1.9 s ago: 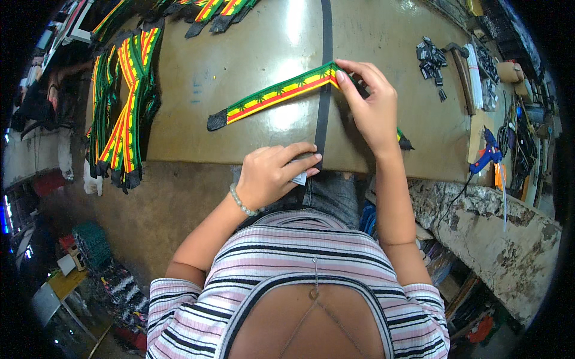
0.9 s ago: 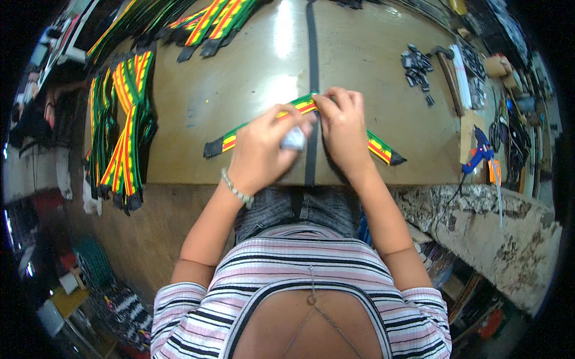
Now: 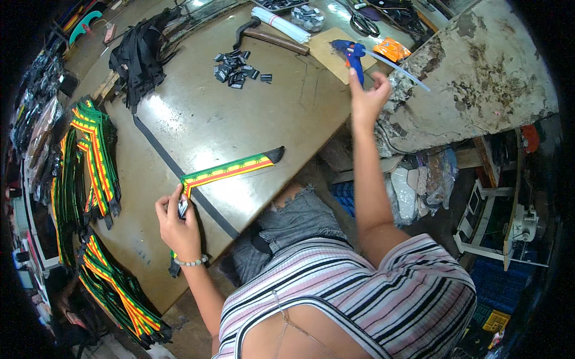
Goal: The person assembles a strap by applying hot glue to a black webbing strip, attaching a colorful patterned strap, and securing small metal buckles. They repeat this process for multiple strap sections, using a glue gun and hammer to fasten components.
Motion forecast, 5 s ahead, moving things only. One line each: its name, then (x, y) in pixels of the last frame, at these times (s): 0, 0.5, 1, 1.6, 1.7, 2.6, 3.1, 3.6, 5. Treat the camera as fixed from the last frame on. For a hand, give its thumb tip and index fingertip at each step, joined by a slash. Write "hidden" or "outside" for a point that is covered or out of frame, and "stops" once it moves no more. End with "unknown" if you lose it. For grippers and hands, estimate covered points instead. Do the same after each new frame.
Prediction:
green, yellow and red V-shaped strap: (187, 182) (190, 181) (189, 180) (190, 179) (190, 178) (190, 180) (192, 183) (208, 201) (212, 197)
blue hot glue gun: (354, 54) (294, 20) (183, 143) (186, 154) (191, 157) (344, 53) (337, 60) stops
bunch of black-and-white labels: (183, 207) (187, 205) (190, 200) (190, 199) (190, 198) (189, 203) (190, 205) (209, 222) (224, 265)
small black tag: (266, 78) (266, 78) (266, 78) (266, 78) (266, 78) (266, 78) (266, 79) (230, 214) (216, 197)
left hand: (184, 201)/(178, 187) (188, 201)/(181, 187) (191, 197)/(185, 185) (193, 197)/(185, 185) (193, 197)/(185, 185) (191, 202)/(183, 186) (194, 205)/(185, 189) (211, 221)/(203, 207) (226, 248)/(215, 235)
right hand: (340, 71)/(360, 73) (291, 33)/(297, 23) (192, 155)/(193, 124) (199, 160)/(195, 131) (205, 162)/(201, 134) (340, 55)/(354, 57) (274, 74)/(274, 70) (226, 155)/(226, 151) (217, 196)/(213, 189)

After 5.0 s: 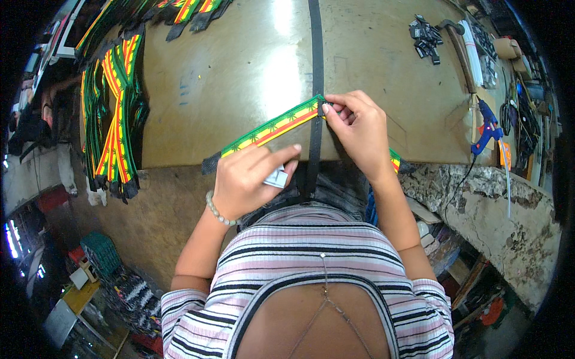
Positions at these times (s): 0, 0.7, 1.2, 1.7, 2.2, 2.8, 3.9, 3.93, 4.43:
green, yellow and red V-shaped strap: (319, 104) (317, 102) (317, 105) (318, 105) (317, 105) (317, 107) (318, 108) (318, 109) (318, 71)
black webbing strip: (318, 88) (317, 125) (315, 93) (318, 87) (317, 84) (316, 69) (316, 80) (316, 80) (324, 116)
wooden-handled hammer: (462, 52) (462, 52) (462, 52) (462, 52) (462, 52) (456, 40) (366, 120) (376, 119) (438, 100)
bunch of black-and-white labels: (277, 177) (296, 120) (299, 108) (307, 115) (309, 119) (308, 111) (286, 131) (286, 131) (304, 121)
left hand: (293, 162)/(302, 142) (305, 122)/(306, 111) (318, 113)/(302, 98) (319, 118)/(311, 98) (313, 119)/(319, 95) (300, 119)/(312, 93) (294, 130)/(287, 114) (295, 129)/(287, 115) (319, 117)/(312, 110)
right hand: (327, 109)/(328, 99) (327, 110)/(328, 99) (316, 88)/(316, 81) (321, 79)/(331, 78) (348, 127)/(331, 111) (445, 40)/(453, 39) (361, 134)/(370, 127) (376, 126)/(382, 120) (332, 80)/(319, 87)

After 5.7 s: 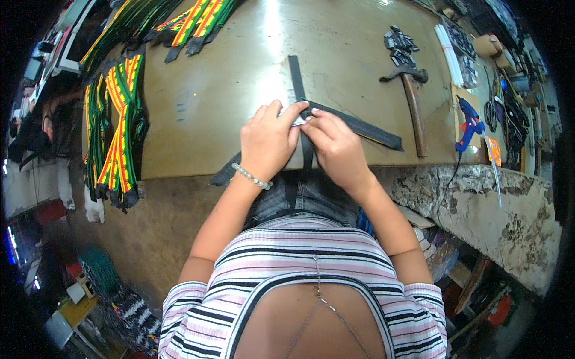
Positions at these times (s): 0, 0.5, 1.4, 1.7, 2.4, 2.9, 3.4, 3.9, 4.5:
black webbing strip: (305, 130) (305, 133) (307, 132) (307, 132) (307, 153) stops
blue hot glue gun: (471, 123) (472, 122) (354, 85) (354, 97) (439, 98) (478, 127) stops
bunch of black-and-white labels: (298, 120) (297, 119) (293, 127) (293, 127) (284, 123) (282, 127) (274, 129) (281, 129) (245, 115)
single black-and-white label: hidden hidden hidden hidden hidden hidden (305, 116) (312, 127) (285, 156)
left hand: (292, 124)/(302, 106) (291, 122)/(308, 101) (291, 130)/(299, 107) (290, 130)/(299, 107) (288, 121)/(292, 97) (279, 104)/(287, 81) (270, 99)/(284, 83) (276, 100)/(290, 82) (245, 94)/(263, 87)
right hand: (312, 138)/(303, 124) (468, 120)/(476, 129) (352, 94)/(365, 80) (353, 108)/(366, 90) (446, 107)/(440, 101) (383, 136)/(373, 132) (311, 131)/(306, 123) (311, 140)/(311, 127) (304, 167)/(296, 151)

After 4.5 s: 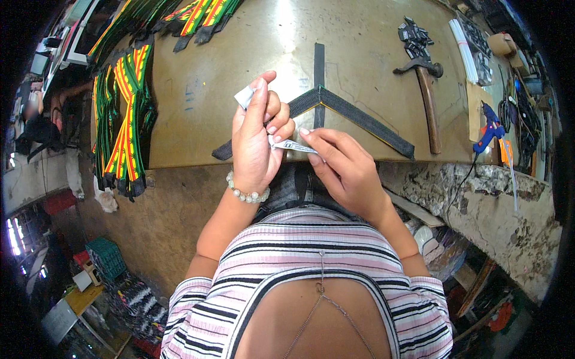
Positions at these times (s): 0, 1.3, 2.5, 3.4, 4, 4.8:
green, yellow and red V-shaped strap: (320, 95) (320, 95) (319, 96) (320, 105) (322, 109) (318, 110)
black webbing strip: (319, 118) (319, 118) (319, 118) (335, 112) (329, 100) (321, 68)
wooden-handled hammer: (428, 97) (428, 97) (428, 97) (428, 97) (428, 97) (348, 122)
bunch of black-and-white labels: (254, 103) (280, 136) (299, 102) (306, 116) (316, 120) (294, 110)
single black-and-white label: (295, 146) (323, 137) (315, 95) (316, 108) (312, 109) (307, 111)
left hand: (254, 83)/(273, 75) (317, 139)/(316, 129) (312, 98)/(298, 93) (307, 119)/(308, 109) (322, 119)/(319, 101) (288, 115)/(293, 92)
right hand: (315, 158)/(306, 142) (330, 144)/(323, 131) (320, 99)/(329, 98) (334, 99)/(322, 92) (321, 85)/(323, 81) (346, 146)/(357, 148)

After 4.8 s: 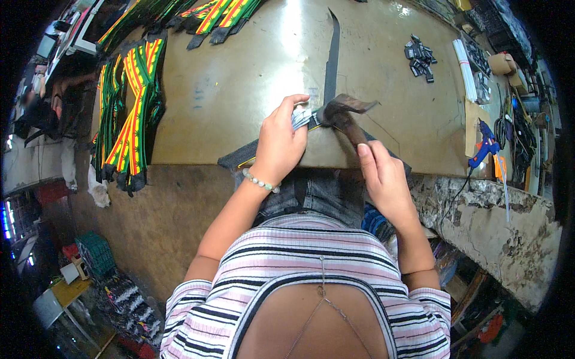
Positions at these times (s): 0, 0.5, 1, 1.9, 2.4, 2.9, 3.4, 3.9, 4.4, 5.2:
green, yellow and red V-shaped strap: (325, 119) (324, 124) (426, 37) (448, 28) stops
black webbing strip: (331, 79) (323, 87) (384, 39) hidden hidden hidden hidden hidden hidden hidden
blue hot glue gun: (488, 144) (488, 144) (488, 144) (488, 144) (488, 144) (488, 144) (488, 144) (488, 144) (488, 144) (483, 106)
wooden-handled hammer: (354, 133) (405, 116) (409, 123) stops
bunch of black-and-white labels: (302, 118) (311, 131) (268, 143) (270, 144) (259, 110) (240, 103) (270, 142) (291, 162) (299, 163) (297, 177)
single black-and-white label: (314, 119) (360, 85) (410, 52) hidden hidden hidden hidden hidden hidden hidden
black webbing strip: hidden hidden hidden hidden (321, 17) (293, 39) (300, 70) (322, 90) (307, 87) (307, 83)
black webbing strip: hidden hidden hidden hidden outside (300, 56) (347, 23) stops
left hand: (296, 122)/(303, 101) (318, 139)/(309, 122) (290, 138)/(274, 104) (276, 130)/(275, 123) (273, 98)/(286, 110) (254, 91)/(249, 110) (294, 137)/(295, 145) (309, 158)/(301, 157) (303, 163)/(308, 147) (304, 172)/(307, 156)
right hand: (351, 155)/(360, 158) (406, 132)/(415, 130) (436, 64)/(430, 56) outside (306, 76)/(308, 70) (352, 42)/(353, 37) (302, 58)/(294, 67) (328, 37)/(320, 41) (308, 8)/(316, 3) (478, 105)/(477, 107)

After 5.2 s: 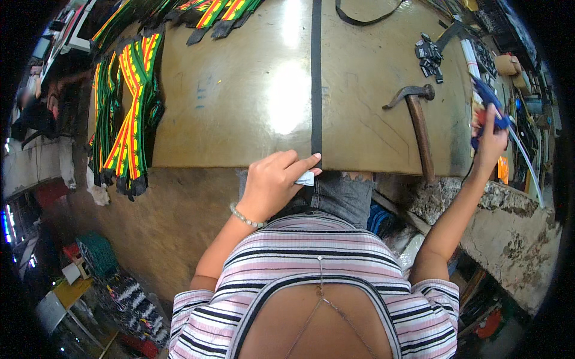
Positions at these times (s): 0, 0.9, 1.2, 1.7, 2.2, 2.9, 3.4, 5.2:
blue hot glue gun: (491, 109) (362, 61) (448, 62) (490, 131) (490, 131) (490, 131) (490, 131) (498, 133)
bunch of black-and-white labels: (305, 179) (307, 178) (307, 177) (237, 24) outside (260, 102) (287, 94) (292, 98)
green, yellow and red V-shaped strap: hidden hidden hidden outside outside (343, 68) (317, 85) (321, 84)
left hand: (313, 174)/(317, 157) (317, 176)/(319, 157) (321, 175)/(319, 154) (259, 14)/(249, 16) outside (285, 99)/(274, 68) (305, 93)/(292, 84) (292, 101)/(299, 81)
right hand: (486, 108)/(484, 110) (360, 72)/(369, 62) (438, 75)/(447, 70) (505, 149)/(503, 141) (487, 150)/(490, 150) (345, 82)/(328, 71) (335, 96)/(334, 86) (489, 124)/(495, 133)

